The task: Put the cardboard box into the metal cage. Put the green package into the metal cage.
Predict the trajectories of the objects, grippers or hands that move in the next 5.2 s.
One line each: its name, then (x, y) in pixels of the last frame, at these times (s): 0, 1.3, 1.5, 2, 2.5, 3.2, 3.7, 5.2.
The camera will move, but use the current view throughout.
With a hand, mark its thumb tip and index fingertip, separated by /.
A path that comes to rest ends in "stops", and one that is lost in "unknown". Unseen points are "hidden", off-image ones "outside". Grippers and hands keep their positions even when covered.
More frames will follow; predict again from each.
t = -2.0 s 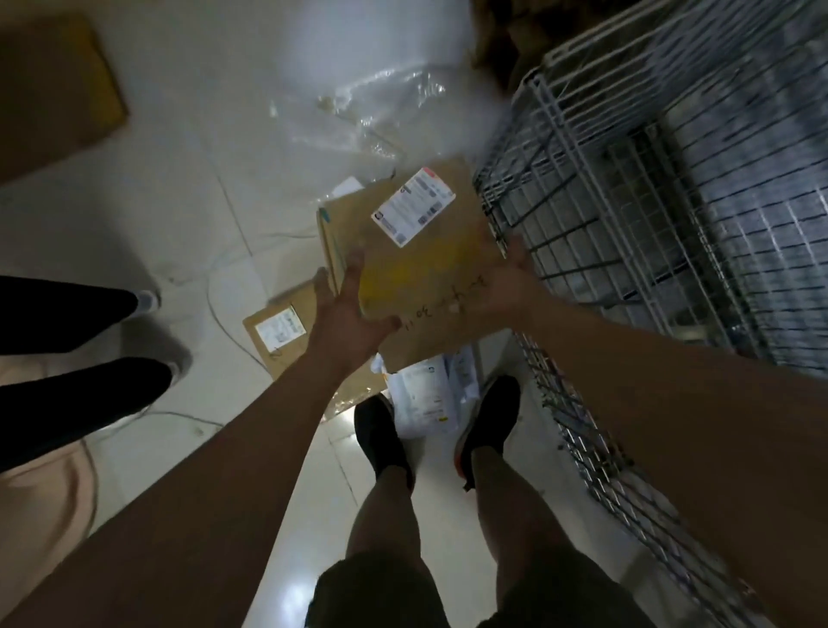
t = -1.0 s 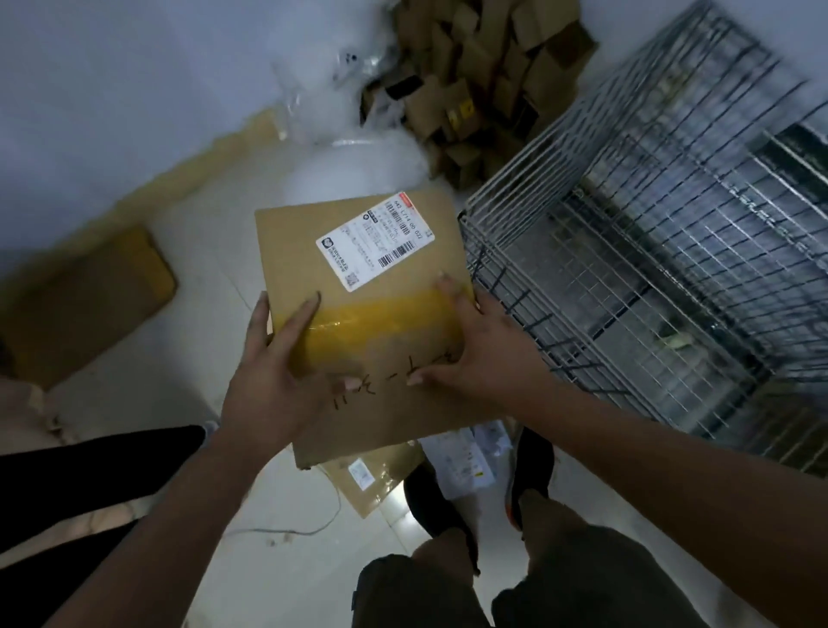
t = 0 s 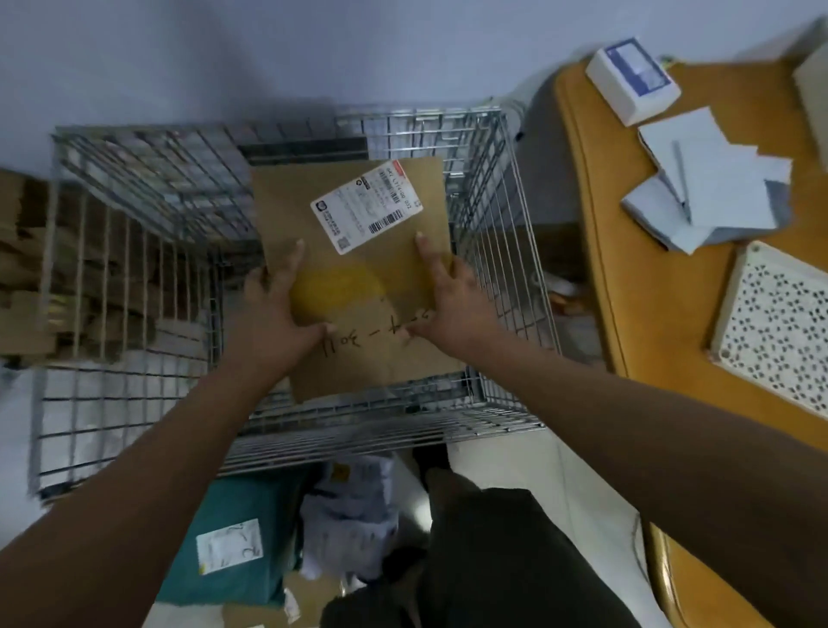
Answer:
cardboard box with yellow tape: (356, 278) (433, 360) stops
green package with handwritten label: (235, 533) (235, 533) (235, 533) (235, 533) (235, 533) (235, 533) (215, 537) outside
left hand: (338, 322)/(296, 236) (417, 379)/(410, 340) (416, 361)/(404, 326) (307, 347)/(282, 297) (52, 567)/outside (209, 603)/(143, 607) (231, 561)/(164, 578) outside
right hand: (403, 328)/(425, 230) (454, 369)/(460, 331) (442, 365)/(437, 318) (315, 345)/(306, 283) (48, 565)/outside (234, 554)/(174, 517) (240, 543)/(177, 514) outside

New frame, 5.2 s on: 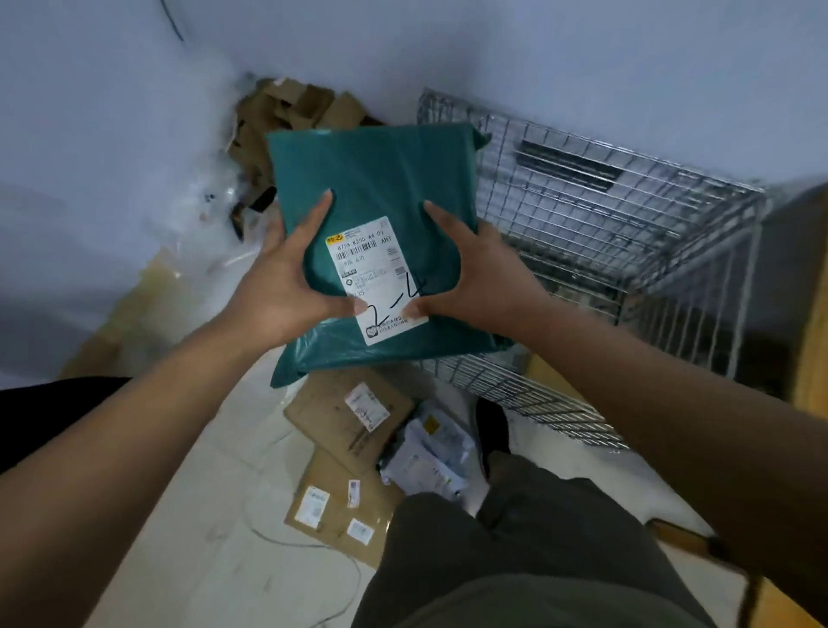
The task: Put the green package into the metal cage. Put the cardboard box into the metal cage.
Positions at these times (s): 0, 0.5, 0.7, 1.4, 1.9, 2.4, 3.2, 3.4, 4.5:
green package with handwritten label: (379, 249) (512, 270) (511, 297) (494, 354) (492, 341) (478, 337) stops
cardboard box with printed drawing: (349, 414) (349, 414) (349, 414) (349, 414) (349, 414) (349, 414) (342, 410) (350, 406) (318, 411)
left hand: (365, 312)/(327, 191) (494, 298)/(505, 227) (496, 318)/(505, 260) (480, 363)/(485, 326) (481, 331)/(486, 298) (397, 275)/(391, 230) (319, 473)/(275, 439) (344, 462)/(296, 439) (323, 455)/(271, 428)
right hand: (405, 311)/(430, 201) (514, 307)/(556, 254) (510, 326)/(550, 283) (500, 367)/(526, 334) (498, 329)/(511, 299) (413, 271)/(414, 230) (370, 422)/(342, 378) (376, 420)/(351, 381) (354, 426)/(315, 377)

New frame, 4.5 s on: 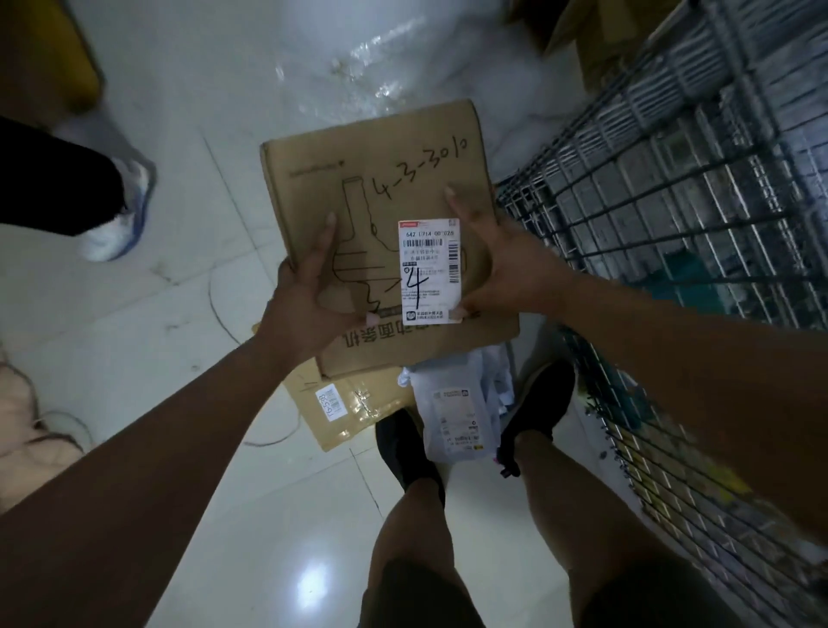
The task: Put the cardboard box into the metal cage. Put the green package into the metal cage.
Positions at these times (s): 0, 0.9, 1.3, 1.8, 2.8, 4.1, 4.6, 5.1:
cardboard box with printed drawing: (388, 237) hidden outside (784, 180) (613, 226) (625, 213) stops
green package with white label: hidden (431, 279) (431, 279) (431, 279) (431, 279) (431, 279) (426, 273) (424, 254)

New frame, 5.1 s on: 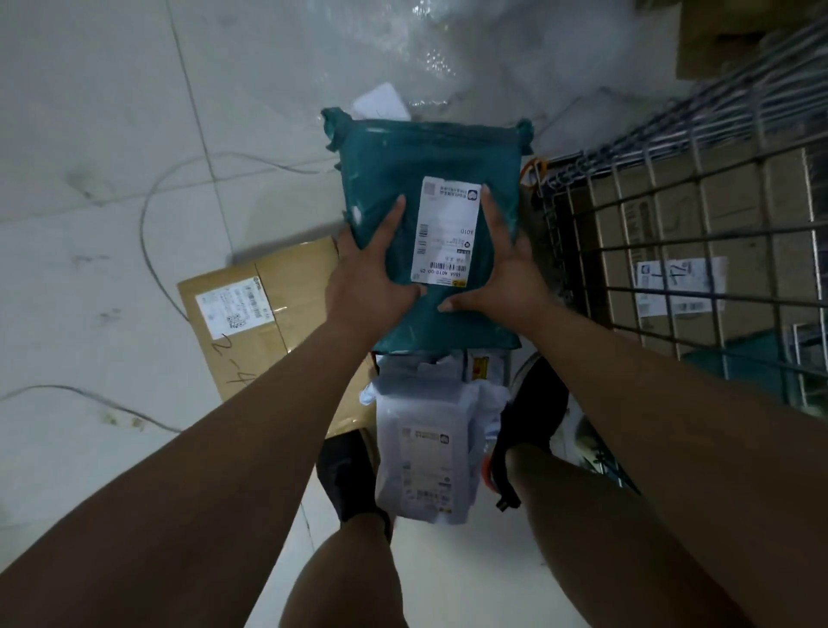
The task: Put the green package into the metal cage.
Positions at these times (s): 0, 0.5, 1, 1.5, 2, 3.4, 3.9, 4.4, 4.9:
green package with white label: (433, 236) outside hidden hidden outside outside outside outside outside
right hand: (442, 307)/(494, 188) (355, 264)/outside unknown

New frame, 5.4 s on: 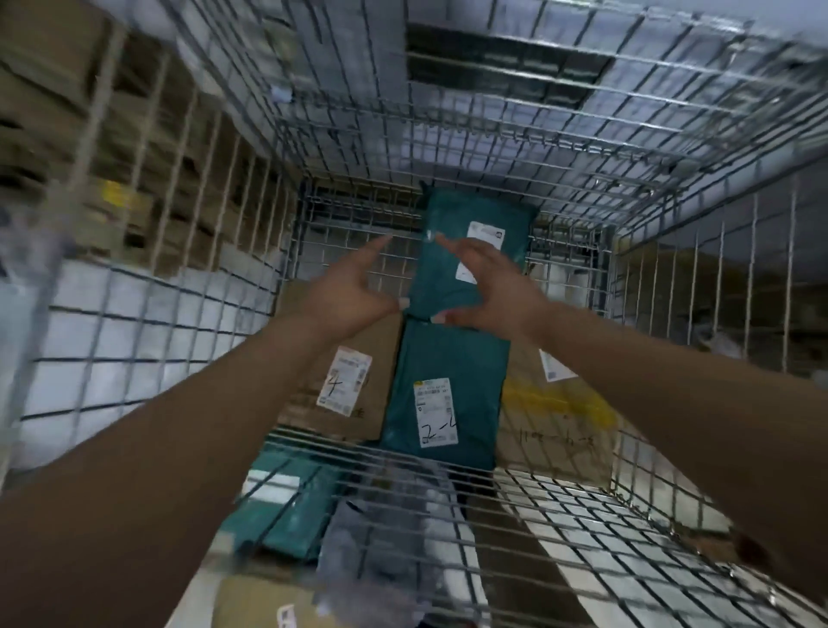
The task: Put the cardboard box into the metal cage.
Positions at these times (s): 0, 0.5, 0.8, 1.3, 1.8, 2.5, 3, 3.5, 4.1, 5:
cardboard box with three labels: (272, 605) (272, 605) (272, 605) (272, 605) (272, 605) outside outside outside (77, 446) (343, 324)
left hand: (404, 301)/(389, 231) outside outside outside outside outside outside unknown
right hand: (435, 319)/(442, 234) outside outside outside/(260, 608) outside outside/(241, 611) outside outside outside/(228, 295) (363, 351)/(400, 271)

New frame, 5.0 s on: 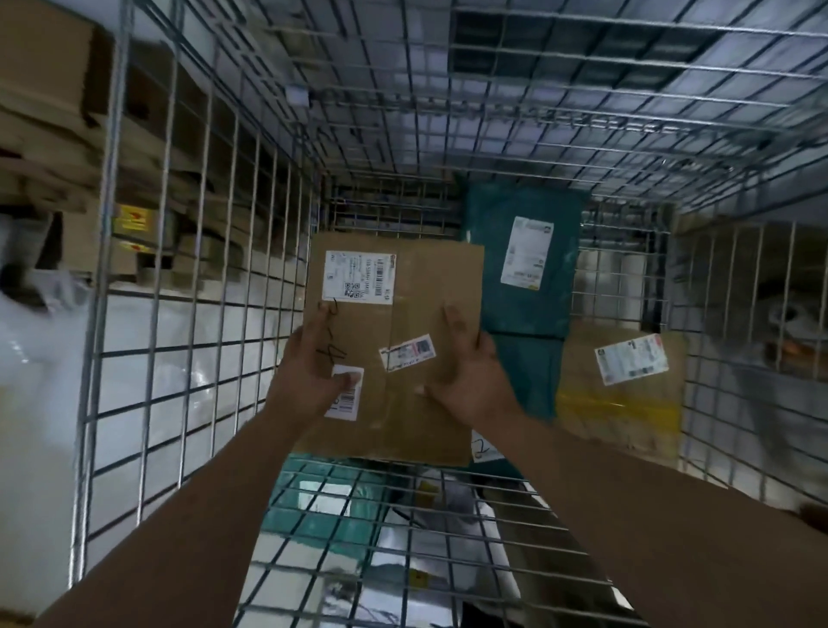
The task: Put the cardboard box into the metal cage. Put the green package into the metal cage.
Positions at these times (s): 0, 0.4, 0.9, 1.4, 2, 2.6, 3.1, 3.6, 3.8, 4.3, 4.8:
cardboard box with three labels: (388, 350) (359, 379) (369, 380) (367, 378) (377, 347) stops
green package with white label: (323, 502) (323, 502) (323, 502) (323, 502) (323, 502) (323, 502) (323, 502) (318, 510) (312, 528) outside hidden
left hand: (356, 376)/(323, 303) (324, 419)/(292, 350) (324, 425)/(292, 346) (339, 414)/(317, 362) outside/(104, 582) outside (334, 582)/(281, 586) (349, 524)/(292, 532) (344, 545)/(285, 548) outside unknown
right hand: (419, 389)/(453, 300) (390, 425)/(421, 334) (397, 424)/(423, 338) (391, 407)/(419, 337) outside/(160, 524) outside (351, 545)/(307, 498) (355, 518)/(315, 473) (352, 537)/(307, 489) outside unknown

